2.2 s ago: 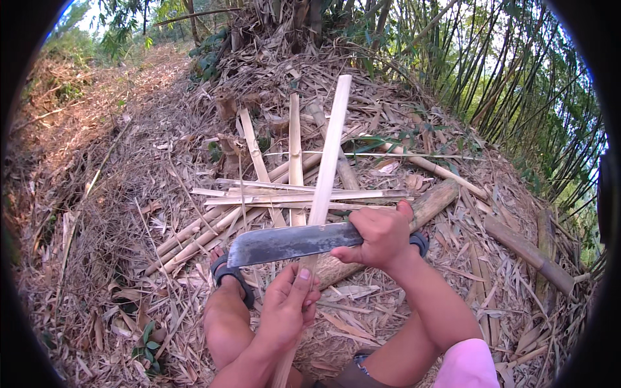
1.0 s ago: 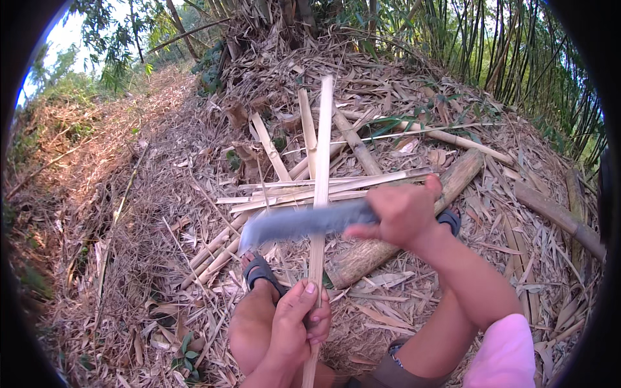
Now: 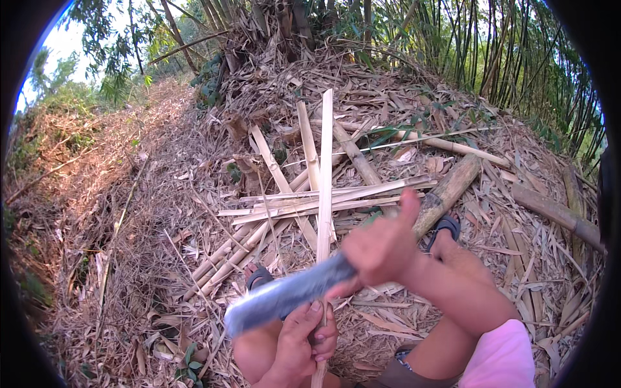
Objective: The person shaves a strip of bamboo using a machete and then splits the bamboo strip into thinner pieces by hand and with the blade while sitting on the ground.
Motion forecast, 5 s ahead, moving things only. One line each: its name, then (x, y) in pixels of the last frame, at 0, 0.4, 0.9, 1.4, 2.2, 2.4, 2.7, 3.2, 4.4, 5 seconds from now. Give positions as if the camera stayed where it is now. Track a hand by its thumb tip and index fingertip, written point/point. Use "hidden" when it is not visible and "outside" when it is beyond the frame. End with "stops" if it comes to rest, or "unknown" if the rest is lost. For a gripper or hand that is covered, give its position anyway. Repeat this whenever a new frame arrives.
machete with red handle: (322, 276) (354, 165) (396, 129) (398, 163) (393, 188) (401, 185) (391, 182) (365, 183) (320, 277) (318, 262)
long flat bamboo strip: (331, 235) (335, 239) (356, 239) (318, 244) (346, 256) (353, 254) (351, 249) (342, 246) (307, 243) (309, 237)
right hand: (328, 267)/(370, 239) (359, 196)/(389, 193) (404, 142)/(416, 164) (388, 164)/(388, 196) (363, 206)/(367, 216) (370, 199)/(373, 208) (364, 212)/(369, 221) (369, 211)/(370, 234) (329, 289)/(360, 253) (323, 278)/(358, 245)

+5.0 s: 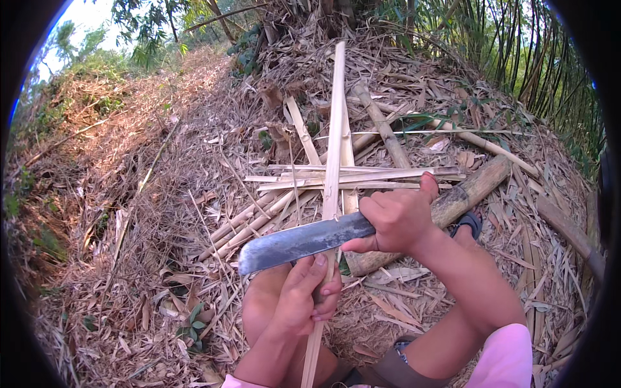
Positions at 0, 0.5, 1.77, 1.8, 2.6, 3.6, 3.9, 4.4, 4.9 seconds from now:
machete with red handle: (335, 233) (327, 255) (331, 249) (335, 233) (366, 179) (396, 162) (411, 137) (404, 148) (379, 183)
long flat bamboo strip: (330, 206) (336, 209) (335, 206) (334, 207) (340, 221) (345, 274) (322, 269) (304, 243) (319, 227)
left hand: (318, 257)/(331, 263) (324, 264)/(336, 269) (317, 257)/(338, 276) (317, 257)/(338, 276) (322, 261)/(338, 284) (305, 336)/(315, 354) (289, 351)/(301, 368) (283, 288)/(303, 318) (302, 243)/(328, 266)
right hand: (338, 250)/(377, 221) (339, 249)/(381, 222) (339, 262)/(378, 234) (342, 248)/(381, 226) (370, 194)/(403, 183) (395, 169)/(415, 174) (418, 148)/(427, 168) (408, 154)/(410, 192) (373, 188)/(370, 216)

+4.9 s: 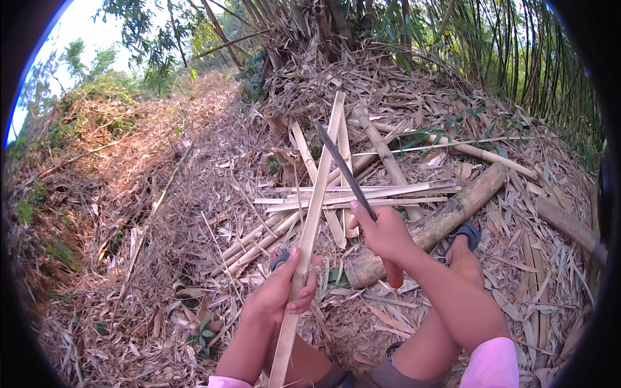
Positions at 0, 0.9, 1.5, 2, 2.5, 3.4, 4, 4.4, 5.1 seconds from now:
machete with red handle: (361, 199) (365, 203) (314, 262) (311, 265) (308, 264) (322, 253) (331, 245) (379, 164) (315, 273)
long flat bamboo strip: (309, 238) (337, 236) (324, 233) (319, 234) (310, 237) (313, 237) (311, 231) (290, 243) (320, 243)
left hand: (295, 252)/(317, 271) (318, 265)/(342, 273) (309, 267)/(325, 281) (310, 272)/(324, 288) (304, 272)/(317, 283) (310, 264)/(319, 284) (308, 266)/(322, 267) (287, 280)/(302, 279) (310, 284)/(321, 296)
right hand: (353, 203)/(356, 228) (343, 221)/(350, 231) (316, 268)/(346, 262) (312, 270)/(344, 261) (308, 276)/(342, 263) (323, 268)/(352, 241) (336, 258)/(363, 228) (386, 173)/(403, 185) (312, 290)/(349, 273)

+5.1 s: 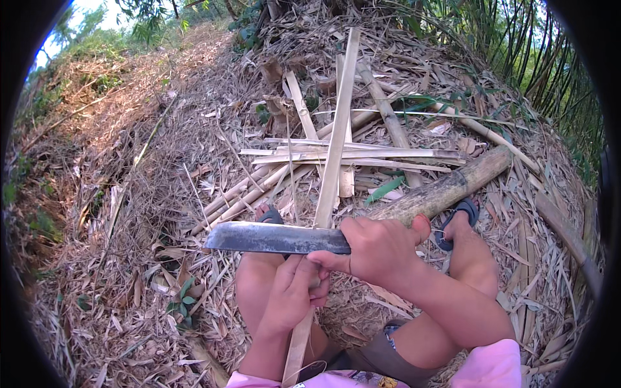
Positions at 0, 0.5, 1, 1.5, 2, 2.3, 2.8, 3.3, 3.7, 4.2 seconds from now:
machete with red handle: (318, 241) (386, 166) (326, 248) (337, 208) (345, 209) (344, 223) (396, 133) (434, 117) (405, 141) (405, 130)
long flat bamboo strip: (326, 204) (326, 230) (324, 221) (311, 225) (329, 228) (341, 206) (346, 233) (318, 223) (343, 217) (344, 227)
left hand: (312, 255)/(324, 269) (302, 290)/(322, 288) (309, 280)/(324, 288) (301, 285)/(320, 282) (308, 300)/(326, 300) (312, 302)/(327, 304) (311, 327)/(321, 332) (290, 310)/(306, 318) (315, 277)/(334, 284) (318, 284)/(340, 287)
right hand: (314, 262)/(358, 242) (360, 207)/(389, 203) (329, 255)/(364, 229) (336, 238)/(374, 219) (350, 214)/(385, 200) (349, 211)/(382, 194) (391, 148)/(412, 157) (436, 114)/(433, 151) (380, 143)/(387, 164) (366, 157)/(376, 161)

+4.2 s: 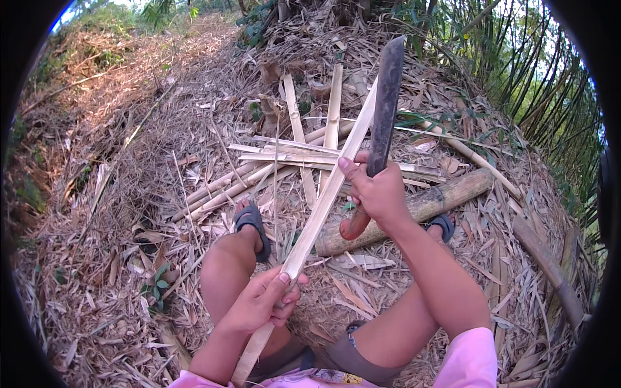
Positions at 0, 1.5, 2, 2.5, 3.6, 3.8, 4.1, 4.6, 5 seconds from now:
machete with red handle: (381, 141) (308, 198) (358, 132) (300, 235) (402, 148) (360, 161) (330, 177) (332, 155) (315, 180)
long flat bamboo strip: (314, 223) (276, 216) (290, 214) (295, 212) (284, 229) (287, 216) (296, 225) (276, 231) (276, 228)
left hand: (285, 274)/(306, 280) (261, 257)/(283, 264) (264, 275)/(283, 283) (273, 275)/(290, 282) (262, 282)/(278, 291) (268, 267)/(285, 277) (279, 272)/(294, 280) (262, 285)/(279, 290) (259, 259)/(282, 262)
right hand: (342, 161)/(351, 167) (306, 223)/(344, 211) (354, 152)/(375, 173) (298, 249)/(337, 226) (399, 150)/(398, 186) (342, 179)/(354, 202) (306, 210)/(319, 214) (340, 177)/(353, 180) (309, 195)/(313, 216)

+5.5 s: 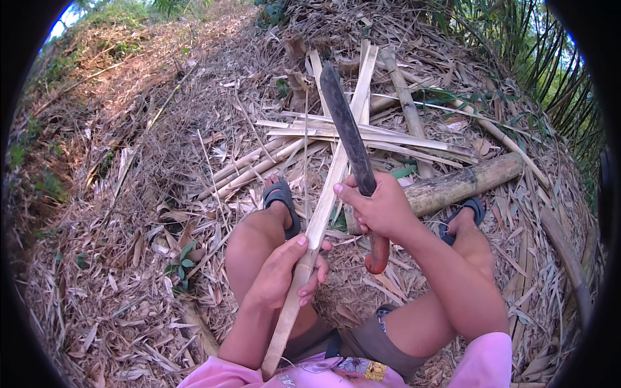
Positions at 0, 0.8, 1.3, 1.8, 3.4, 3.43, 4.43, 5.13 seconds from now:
machete with red handle: (359, 163) (304, 250) (367, 128) (307, 255) (370, 156) (371, 157) (378, 172) (429, 151)
long flat bamboo strip: (323, 209) (326, 195) (331, 199) (319, 190) (317, 204) (319, 204) (99, 125) (290, 191)
left hand: (302, 237)/(327, 246) (307, 253)/(314, 271) (304, 261)/(318, 283) (294, 251)/(308, 265) (311, 246)/(310, 247) (314, 246)/(312, 247) (78, 105)/(91, 93) (236, 217)/(248, 190)
right hand: (338, 185)/(346, 196) (303, 272)/(345, 235) (368, 166)/(397, 173) (304, 275)/(350, 242) (359, 168)/(353, 199) (359, 169)/(353, 199) (354, 183)/(356, 196) (384, 146)/(411, 160)

